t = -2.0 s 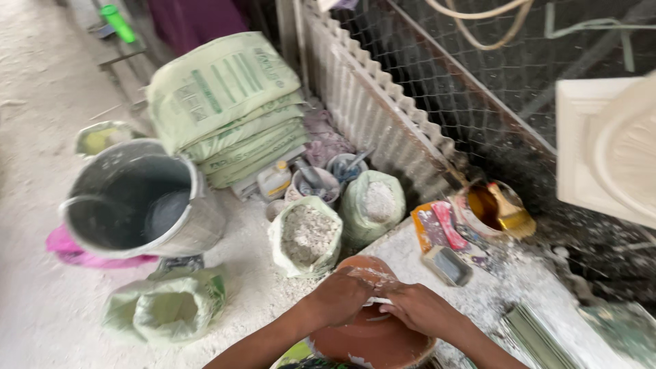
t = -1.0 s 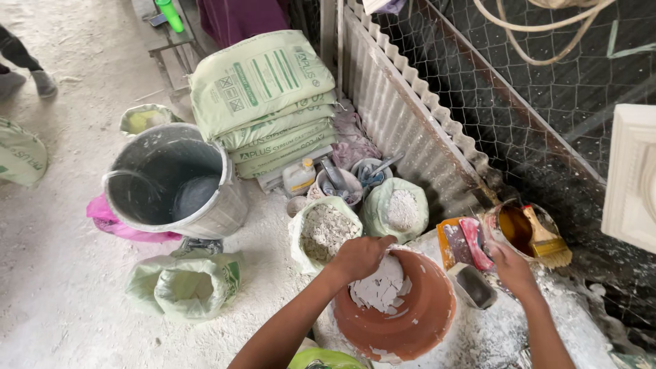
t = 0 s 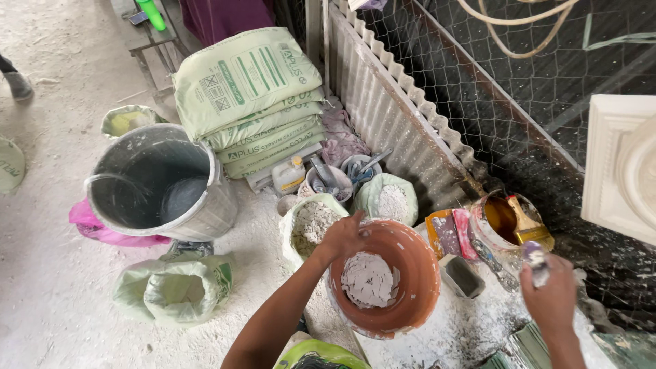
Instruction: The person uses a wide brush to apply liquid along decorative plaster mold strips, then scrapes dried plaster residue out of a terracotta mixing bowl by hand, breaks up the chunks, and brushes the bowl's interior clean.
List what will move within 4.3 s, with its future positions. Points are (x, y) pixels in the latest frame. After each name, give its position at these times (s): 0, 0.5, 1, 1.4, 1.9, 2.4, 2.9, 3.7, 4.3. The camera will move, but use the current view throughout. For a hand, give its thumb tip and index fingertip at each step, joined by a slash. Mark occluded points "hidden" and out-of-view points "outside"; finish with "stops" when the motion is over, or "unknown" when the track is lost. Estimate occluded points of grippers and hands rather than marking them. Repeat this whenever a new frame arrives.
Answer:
terracotta mixing bowl: (383, 278) (383, 275) (385, 274) (381, 268) (377, 265) (370, 263) stops
purple-handled putty knife: (536, 262) (373, 266) (371, 256) (371, 275) (381, 268) hidden hidden hidden hidden
left hand: (367, 233)/(360, 213) (373, 254)/(391, 263) (376, 271)/(376, 263) (362, 294)/(364, 270) (371, 270)/(366, 267) (372, 250)/(374, 242) (358, 253)/(358, 242) (377, 255)/(378, 252) (385, 270)/(386, 258)
right hand: (526, 270)/(538, 263) (382, 279)/(377, 266) (427, 262)/(425, 249) (412, 238)/(403, 221) (384, 224)/(376, 216) (373, 219)/(366, 214) (368, 221)/(361, 212) (360, 220)/(355, 212) (361, 228)/(353, 219)

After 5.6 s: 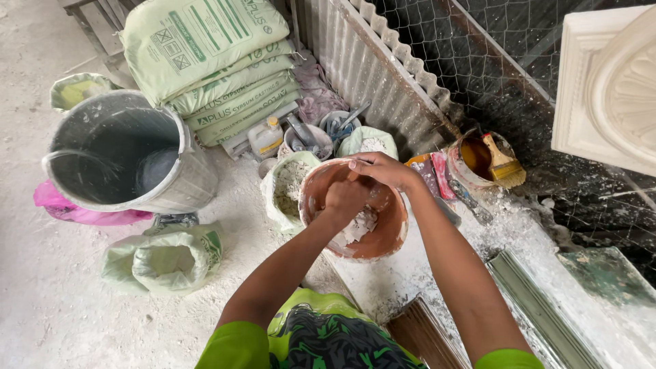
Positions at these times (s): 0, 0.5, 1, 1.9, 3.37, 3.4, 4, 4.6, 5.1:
terracotta mixing bowl: (354, 209) (351, 205) (352, 205) (346, 213) (354, 212) (355, 214) (366, 195) (382, 159) (378, 171)
purple-handled putty knife: hidden hidden hidden (316, 228) (323, 254) (312, 245) (380, 227) (365, 202) (357, 204)
left hand: (352, 197)/(351, 198) (349, 203)/(349, 201) (307, 197)/(303, 199) (302, 230)/(305, 217) (308, 265)/(314, 244) (300, 262)/(306, 242) (381, 261)/(373, 241) (363, 234)/(353, 210) (356, 230)/(344, 212)
right hand: (352, 166)/(344, 163) (355, 164)/(350, 161) (360, 160)/(356, 160) (344, 176)/(337, 163) (362, 179)/(354, 166) (363, 180)/(355, 167) (406, 177)/(400, 156) (421, 171)/(433, 149) (413, 188)/(427, 162)

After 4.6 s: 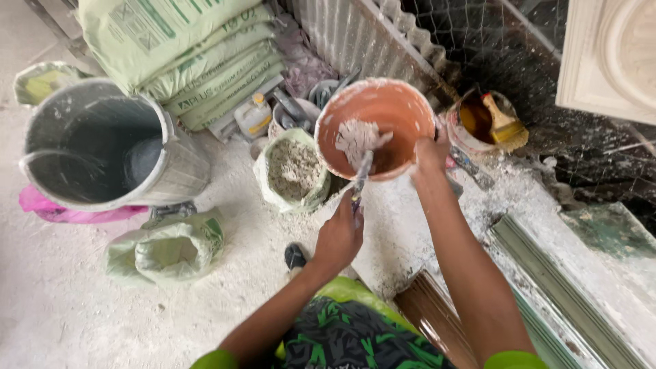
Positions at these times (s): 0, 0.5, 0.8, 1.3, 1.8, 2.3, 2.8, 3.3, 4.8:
terracotta mixing bowl: (375, 129) (372, 141) (371, 142) (374, 142) (385, 178) (363, 184) (358, 189) (358, 187) (363, 198)
purple-handled putty knife: (361, 178) (353, 180) (349, 185) (345, 191) (334, 220) (345, 229) (335, 226) (360, 211) (360, 251)
left hand: (361, 211)/(349, 187) (354, 207)/(340, 190) (352, 206)/(343, 195) (347, 214)/(337, 208) (328, 244)/(320, 237) (331, 244)/(326, 233) (330, 245)/(326, 242) (369, 225)/(366, 225) (347, 268)/(351, 254)
right hand: (418, 138)/(429, 113) (410, 156)/(424, 128) (410, 159)/(423, 128) (411, 165)/(424, 136) (404, 226)/(393, 220) (391, 222)/(395, 205) (390, 233)/(409, 199) (389, 234)/(409, 199) (398, 180)/(401, 142)

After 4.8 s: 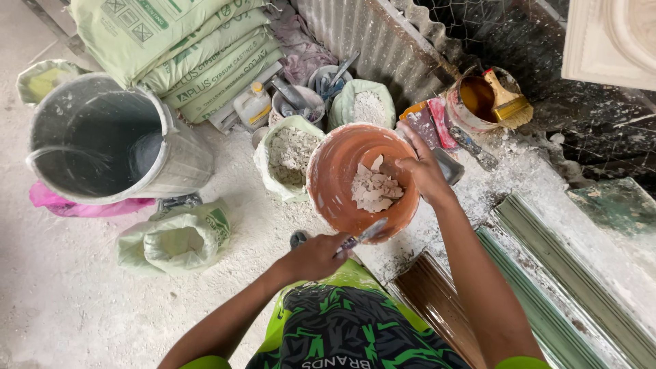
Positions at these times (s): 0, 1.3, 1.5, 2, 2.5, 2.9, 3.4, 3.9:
terracotta mixing bowl: (363, 182) (360, 175) (363, 174) (363, 171) (403, 194) (362, 155) (313, 74) (302, 55)
purple-handled putty knife: (361, 236) (344, 180) (352, 139) (351, 136) (320, 184) (310, 177) (301, 191) (272, 189)
left hand: (347, 253)/(351, 239) (338, 193)/(342, 191) (327, 146)/(346, 133) (321, 149)/(327, 129) (318, 204)/(312, 193) (310, 198)/(302, 187) (300, 212)/(292, 202) (276, 212)/(267, 204)
right hand: (398, 163)/(400, 123) (384, 131)/(379, 125) (382, 122)/(372, 123) (372, 117)/(369, 116) (439, 191)/(438, 193) (407, 178)/(418, 136) (350, 132)/(346, 86) (341, 115)/(332, 74)

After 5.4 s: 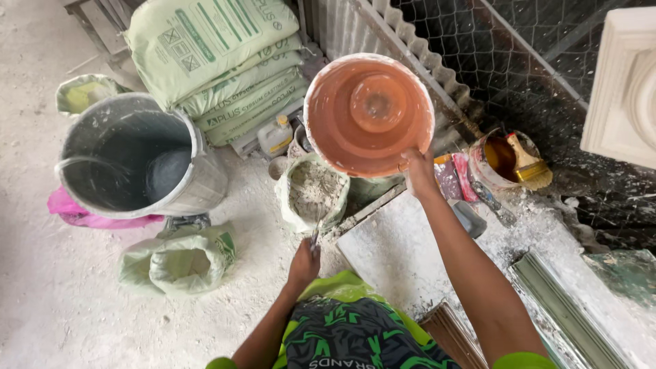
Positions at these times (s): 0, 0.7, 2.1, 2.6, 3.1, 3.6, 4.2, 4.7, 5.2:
terracotta mixing bowl: (369, 115) (374, 169) (393, 281) (389, 280) (390, 279) (400, 272) (391, 223) (378, 214) (380, 216)
purple-handled putty knife: (317, 228) (303, 208) (474, 202) stops
wide yellow paintbrush: hidden hidden (542, 168) (537, 132) (551, 147) (529, 127) (423, 184) (385, 228) (381, 232)
left hand: (321, 244)/(314, 236) (311, 218)/(303, 213) (524, 162)/(510, 163) (519, 149)/(515, 140) (514, 163)/(523, 151) (507, 127)/(498, 129) (407, 189)/(409, 171) (395, 211)/(391, 198) (382, 233)/(362, 201)
right hand: (404, 149)/(409, 134) (417, 188)/(417, 181) (440, 298)/(438, 283) (435, 299)/(440, 291) (438, 297)/(440, 290) (446, 294)/(432, 289) (431, 249)/(442, 221) (409, 257)/(425, 224) (411, 261)/(426, 225)

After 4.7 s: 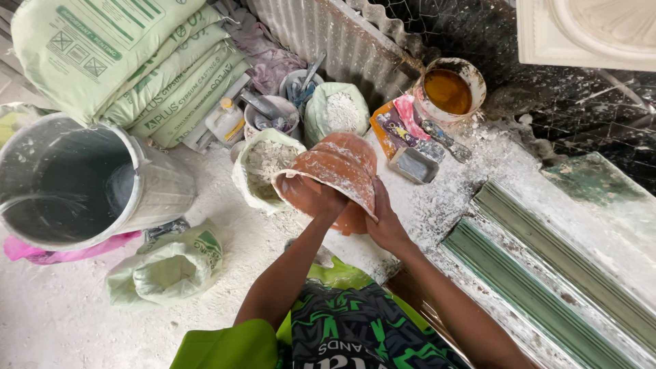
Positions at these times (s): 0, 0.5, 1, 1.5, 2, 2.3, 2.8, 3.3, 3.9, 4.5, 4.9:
wide yellow paintbrush: (330, 195) (326, 198) (333, 195) (321, 188) (298, 196) (337, 211) (346, 209) (311, 209) (329, 197) (341, 225) (330, 221)
left hand: (347, 172)/(341, 160) (339, 198)/(309, 172) (344, 204)/(341, 191) (348, 188)/(341, 173) (316, 206)/(318, 196) (347, 224)/(348, 206) (356, 198)/(357, 189) (319, 213)/(326, 203) (335, 195)/(334, 183) (341, 217)/(339, 200) (335, 221)/(333, 207)
right hand: (370, 215)/(378, 179) (374, 218)/(381, 179) (378, 202)/(389, 159) (365, 216)/(377, 178) (364, 222)/(377, 185) (374, 227)/(385, 178) (374, 235)/(388, 192) (371, 231)/(388, 195) (365, 228)/(382, 178) (367, 230)/(382, 194) (361, 228)/(378, 191)

